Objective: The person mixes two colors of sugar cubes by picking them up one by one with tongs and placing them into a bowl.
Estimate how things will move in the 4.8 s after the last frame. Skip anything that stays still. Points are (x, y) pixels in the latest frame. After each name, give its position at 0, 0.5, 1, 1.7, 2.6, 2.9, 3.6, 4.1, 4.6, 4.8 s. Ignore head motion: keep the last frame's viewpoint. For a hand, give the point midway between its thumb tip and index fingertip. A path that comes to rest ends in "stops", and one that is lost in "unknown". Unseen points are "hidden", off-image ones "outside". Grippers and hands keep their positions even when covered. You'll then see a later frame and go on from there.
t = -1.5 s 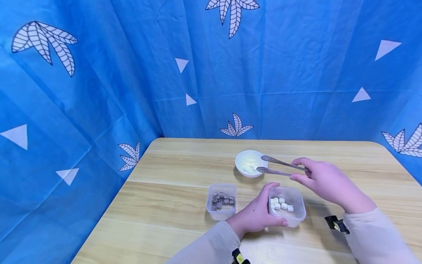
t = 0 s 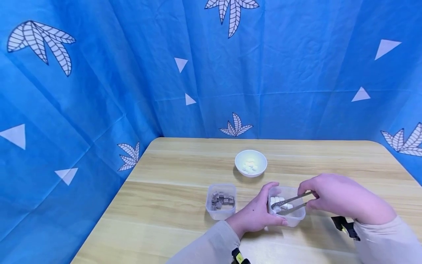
metal tongs: (293, 204) (294, 199) (299, 192) (288, 167) (280, 166) (288, 168) (297, 196) (293, 201) stops
white sugar cube: hidden (278, 207) (280, 195) (267, 163) (253, 166) hidden hidden hidden hidden hidden
right hand: (301, 205) (302, 201) (308, 196) (296, 171) (286, 171) (295, 171) (305, 198) (299, 202) stops

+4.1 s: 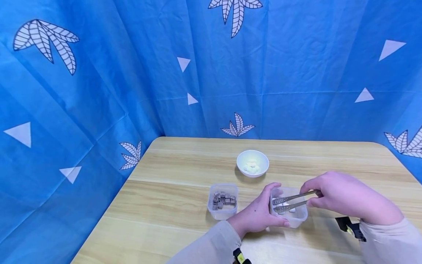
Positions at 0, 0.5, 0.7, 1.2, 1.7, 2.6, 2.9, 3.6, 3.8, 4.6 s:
metal tongs: (295, 201) (295, 198) (295, 200) (294, 200) (294, 199) (294, 199) (300, 194) (290, 171) (287, 166) (291, 166)
white sugar cube: hidden hidden hidden hidden hidden (278, 202) (281, 196) (268, 171) (266, 163) (254, 165)
right hand: (301, 201) (301, 201) (300, 202) (300, 202) (300, 201) (301, 202) (311, 197) (300, 175) (295, 170) (299, 169)

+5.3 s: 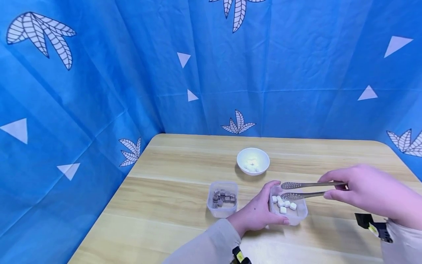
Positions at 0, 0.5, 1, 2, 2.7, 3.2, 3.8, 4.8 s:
metal tongs: (309, 189) (301, 202) (295, 203) (298, 200) (300, 183) (285, 167) (282, 163) (306, 188)
white sugar cube: (283, 210) (281, 209) (280, 208) (282, 203) (278, 182) (265, 163) (263, 159) (257, 169)
right hand: (319, 192) (308, 206) (303, 206) (308, 205) (311, 188) (294, 172) (287, 170) (316, 188)

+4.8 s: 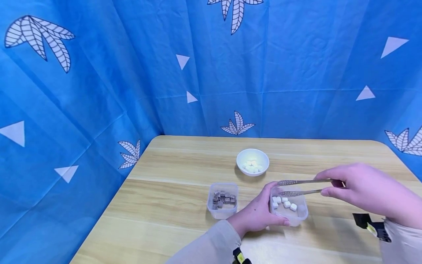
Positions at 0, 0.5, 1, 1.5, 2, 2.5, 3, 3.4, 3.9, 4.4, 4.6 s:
metal tongs: (306, 187) (296, 198) (294, 198) (294, 201) (298, 195) (298, 177) (287, 162) (284, 162) (287, 162) (294, 165) (300, 170)
white sugar cube: (279, 200) (279, 200) (279, 200) (278, 204) (279, 199) (276, 177) (267, 159) (265, 157) (257, 164) hidden hidden
right hand: (316, 188) (305, 200) (301, 201) (300, 203) (307, 199) (311, 181) (295, 167) (289, 167) (293, 167) (303, 169) (309, 173)

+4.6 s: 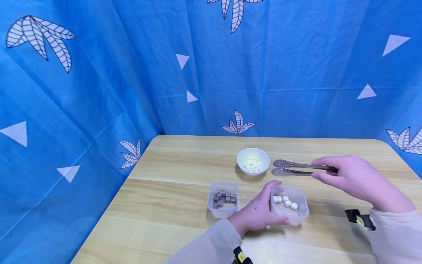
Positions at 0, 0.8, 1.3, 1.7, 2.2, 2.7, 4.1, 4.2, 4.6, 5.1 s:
metal tongs: (300, 169) (296, 195) (295, 196) (298, 196) (303, 179) (292, 163) (294, 166) (298, 168) (307, 187) (300, 196)
white sugar cube: (278, 199) (278, 199) (278, 201) (280, 199) (280, 180) (271, 159) (257, 164) hidden hidden hidden
right hand: (310, 172) (302, 195) (301, 198) (304, 197) (314, 181) (300, 167) (301, 171) (305, 172) (315, 188) (307, 198)

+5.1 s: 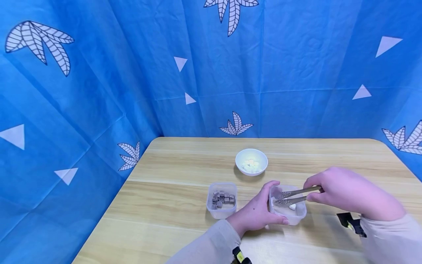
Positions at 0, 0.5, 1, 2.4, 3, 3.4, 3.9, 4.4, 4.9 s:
metal tongs: (297, 196) (295, 196) (295, 193) (284, 161) (290, 160) (298, 169) (305, 191) (300, 197) (295, 199)
white sugar cube: (278, 203) (278, 202) (277, 196) (265, 157) (254, 163) hidden hidden hidden hidden
right hand: (304, 197) (301, 200) (302, 195) (292, 166) (298, 164) (309, 172) (311, 193) (306, 201) (300, 203)

